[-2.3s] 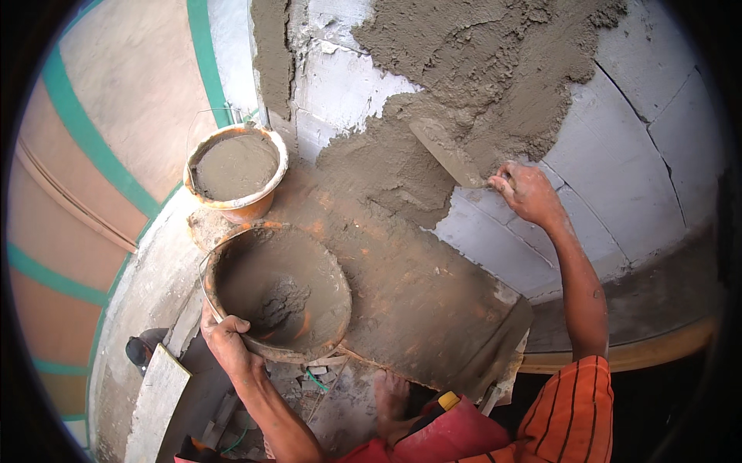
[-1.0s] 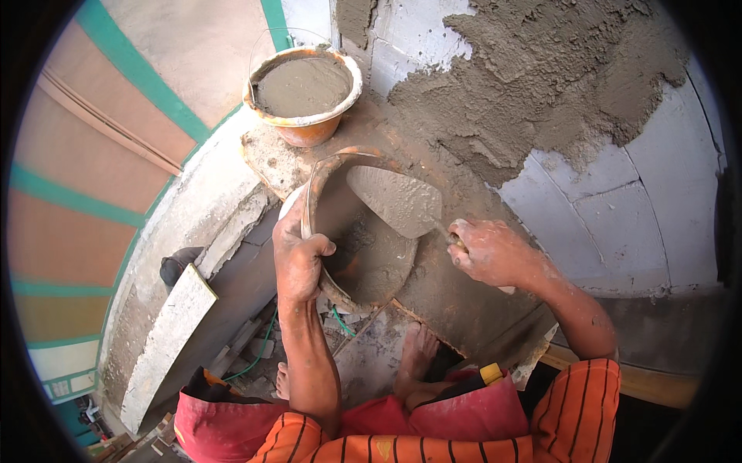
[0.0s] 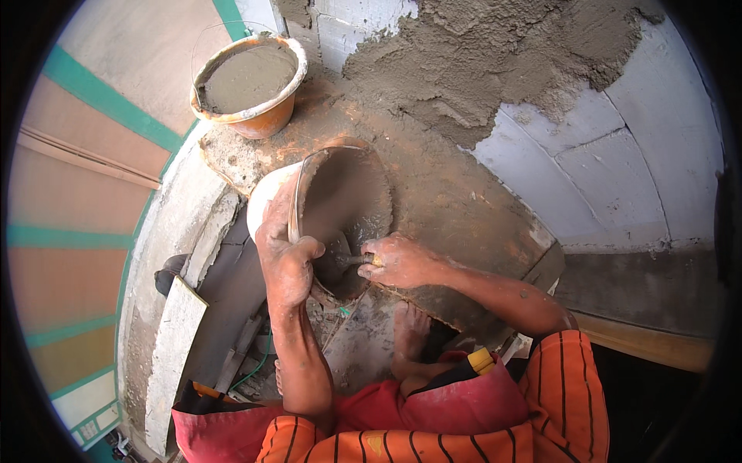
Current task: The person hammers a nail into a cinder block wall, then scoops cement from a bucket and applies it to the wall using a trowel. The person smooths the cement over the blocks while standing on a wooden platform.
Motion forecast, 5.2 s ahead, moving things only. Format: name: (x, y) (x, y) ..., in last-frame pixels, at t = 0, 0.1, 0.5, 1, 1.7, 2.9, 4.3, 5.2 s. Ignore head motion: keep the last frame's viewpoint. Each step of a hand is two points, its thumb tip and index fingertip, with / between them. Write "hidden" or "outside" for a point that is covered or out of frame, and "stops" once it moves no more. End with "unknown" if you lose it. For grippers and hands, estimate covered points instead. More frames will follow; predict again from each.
steel trowel with wooden handle: (345, 259) (343, 253) (339, 225) (428, 61) (391, 120) (473, 10) (467, 159) (484, 149)
nearly empty cement bucket: (327, 220) (325, 216) (297, 213) (229, 237) (271, 235) (278, 229) stops
left hand: (317, 248)/(303, 176) (302, 246)/(290, 176) (246, 253)/(234, 195) (198, 278)/(172, 234) (231, 274)/(211, 223) (239, 262)/(219, 211) stops
right hand: (364, 269)/(368, 251) (365, 262)/(368, 243) (374, 243)/(379, 224) (445, 58)/(452, 72) (409, 128)/(421, 126) (476, 15)/(478, 26) (478, 172)/(487, 172) (524, 183)/(535, 169)

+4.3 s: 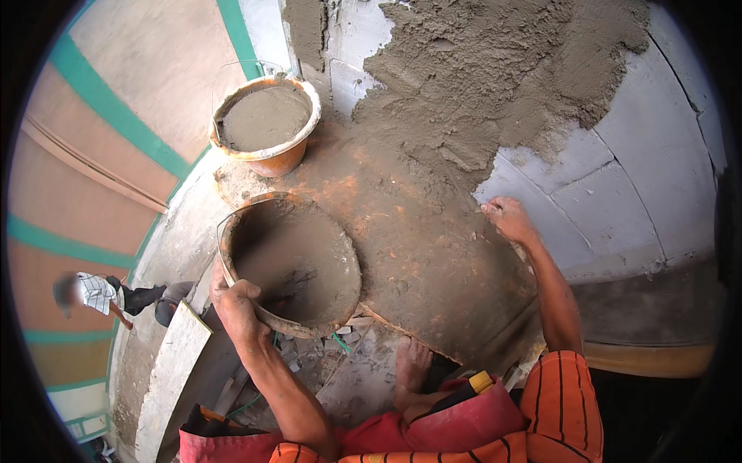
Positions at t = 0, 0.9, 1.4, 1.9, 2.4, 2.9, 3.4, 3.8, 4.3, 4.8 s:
steel trowel with wooden handle: (466, 201) (480, 193) (444, 237) (365, 230) (393, 268) (352, 259) (379, 219) hidden hidden hidden
nearly empty cement bucket: (290, 265) (289, 264) (297, 269) (341, 250) (358, 248) (326, 251) (312, 240) (314, 231) (306, 230) (309, 226)
left hand: (249, 288)/(237, 240) (249, 290)/(236, 240) (259, 296)/(248, 242) (320, 281)/(318, 216) (370, 288)/(375, 227) (304, 283)/(286, 217) (271, 262)/(257, 210) (286, 237)/(274, 189) (264, 243)/(251, 201) (265, 239)/(251, 200)
right hand: (476, 213)/(484, 213) (517, 223)/(527, 209) (461, 248)/(463, 252) (402, 270)/(396, 246) (407, 288)/(409, 269) (385, 282)/(384, 260) (465, 238)/(470, 201) unknown

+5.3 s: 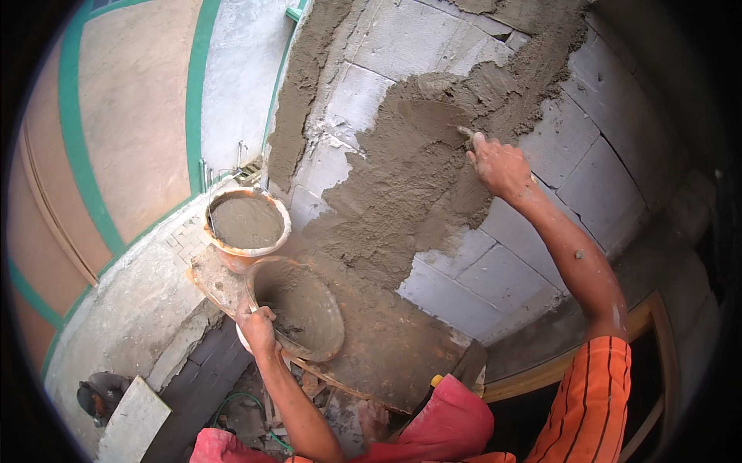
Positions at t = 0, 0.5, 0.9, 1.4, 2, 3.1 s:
steel trowel with wooden handle: (450, 126) (548, 108) (352, 312) (337, 312) (342, 343) (404, 240)
nearly empty cement bucket: (293, 309) (296, 308) (311, 326) (321, 320) (343, 323) (261, 308)
left hand: (269, 315)/(253, 281) (266, 313)/(253, 280) (285, 324)/(284, 288) (327, 325)/(324, 288) (331, 333)/(332, 288) (227, 326)/(208, 286)
right hand: (481, 143)/(494, 138) (556, 133)/(564, 137) (388, 329)/(384, 313) (352, 341)/(348, 325) (356, 352)/(360, 346) (517, 234)/(482, 201)

